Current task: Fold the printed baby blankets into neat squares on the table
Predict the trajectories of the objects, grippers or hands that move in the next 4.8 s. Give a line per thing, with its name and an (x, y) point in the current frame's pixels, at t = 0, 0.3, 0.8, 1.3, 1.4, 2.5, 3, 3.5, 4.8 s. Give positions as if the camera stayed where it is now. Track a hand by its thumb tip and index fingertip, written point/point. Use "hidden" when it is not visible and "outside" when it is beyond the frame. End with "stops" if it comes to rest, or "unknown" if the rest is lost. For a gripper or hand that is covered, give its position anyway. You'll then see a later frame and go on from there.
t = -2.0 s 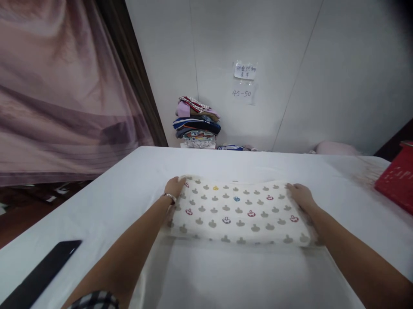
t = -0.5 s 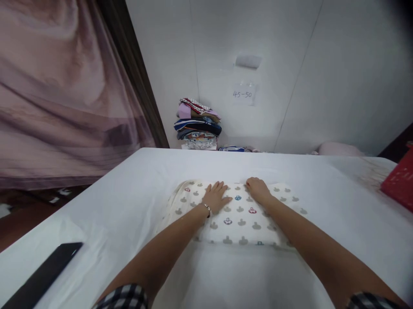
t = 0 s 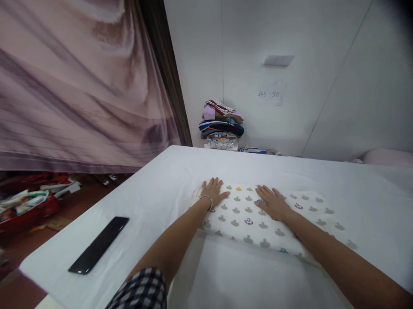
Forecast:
left hand: (228, 192)/(223, 181) (199, 186)/(199, 186) (196, 203)/(194, 207) (188, 211)/(187, 210) (186, 220)/(185, 211) (202, 191)/(199, 191) (201, 185)/(199, 187) (206, 181)/(203, 183) (205, 181)/(202, 188)
right hand: (256, 202)/(255, 190) (255, 209)/(254, 194) (255, 213)/(254, 200) (267, 221)/(264, 206) (270, 231)/(267, 213) (317, 250)/(305, 237) (327, 253)/(313, 239) (331, 222)/(337, 218) (326, 200)/(329, 204)

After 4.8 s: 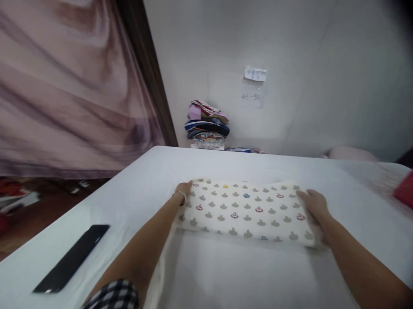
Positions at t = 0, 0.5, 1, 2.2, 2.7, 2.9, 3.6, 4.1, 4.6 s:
white printed baby blanket: (245, 210) (247, 213) (246, 212) (287, 250) (242, 223) stops
left hand: (192, 181)/(190, 189) (199, 182)/(195, 178) (205, 190)/(201, 181) (240, 219)/(250, 217) (203, 206)/(222, 218) (219, 217)/(221, 211) (210, 214)/(209, 203) (227, 227)/(222, 208) (226, 227)/(222, 209)
right hand: (299, 191)/(301, 194) (292, 188)/(297, 193) (297, 196)/(302, 196) (334, 203)/(323, 195) (206, 233)/(204, 228) (218, 244)/(212, 234) (221, 277)/(218, 239) (247, 240)/(249, 219) (247, 200)/(253, 189)

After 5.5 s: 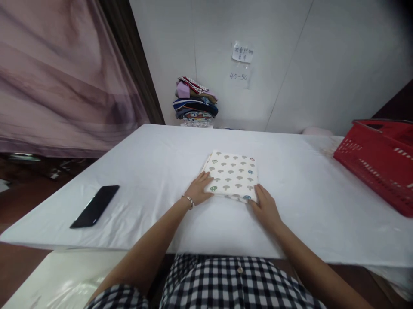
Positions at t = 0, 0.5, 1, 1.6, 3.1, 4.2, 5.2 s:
white printed baby blanket: (231, 176) (231, 175) (235, 178) (234, 178) (233, 188) stops
left hand: (212, 195)/(213, 179) (209, 188)/(212, 179) (209, 197)/(215, 185) (214, 178)/(210, 178) (199, 179)/(200, 183) (207, 165)/(206, 165) (206, 181)/(199, 177)
right hand: (252, 200)/(254, 186) (260, 196)/(258, 182) (261, 198)/(259, 187) unknown

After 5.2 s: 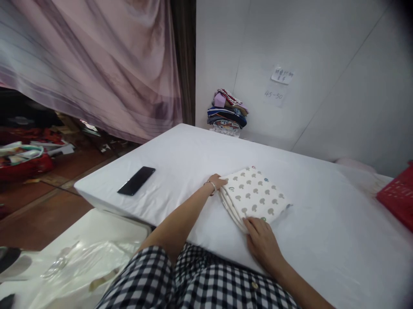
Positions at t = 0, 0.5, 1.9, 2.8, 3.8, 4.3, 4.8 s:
white printed baby blanket: (254, 197) (261, 205) (238, 182) (241, 187) stops
left hand: (228, 183)/(222, 178) (240, 200)/(228, 190) unknown
right hand: (254, 232)/(244, 219) (288, 249)/(276, 230) (268, 188)/(257, 188) (255, 210)/(251, 202) (249, 210)/(244, 206) (249, 214)/(246, 207) (256, 214)/(248, 209)

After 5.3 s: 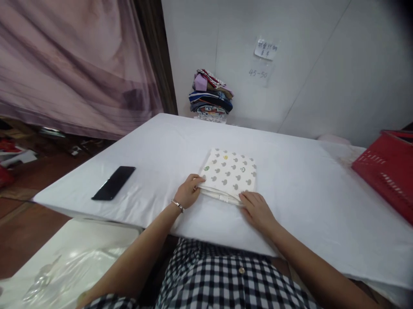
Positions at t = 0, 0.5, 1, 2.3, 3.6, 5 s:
left hand: (197, 190)/(205, 182) (201, 185)/(206, 178) (200, 187)/(205, 181) (242, 199)/(241, 198) (208, 189)/(217, 178) (213, 196)/(224, 183)
right hand: (243, 208)/(237, 197) (237, 203)/(236, 195) (242, 196)/(237, 192) (247, 182)/(242, 180) (245, 198)/(237, 190) (244, 204)/(235, 195)

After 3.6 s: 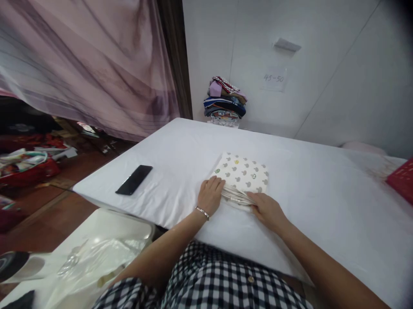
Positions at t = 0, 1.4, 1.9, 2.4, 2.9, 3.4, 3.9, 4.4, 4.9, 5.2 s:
left hand: (217, 192)/(227, 182) (222, 200)/(234, 187) (253, 205)/(252, 194) (254, 192)/(252, 195) (260, 207)/(262, 191) (243, 187)/(247, 176) (257, 211)/(263, 193) (246, 188)/(244, 178) (249, 200)/(256, 189) (255, 205)/(256, 192)
right hand: (255, 205)/(247, 196) (254, 212)/(245, 201) (270, 195)/(269, 193) (260, 194)/(260, 188) (263, 199)/(260, 197) (264, 193)/(261, 189) (263, 194)/(259, 189) (271, 177)/(270, 171) (261, 167)/(261, 162) (264, 168)/(261, 164)

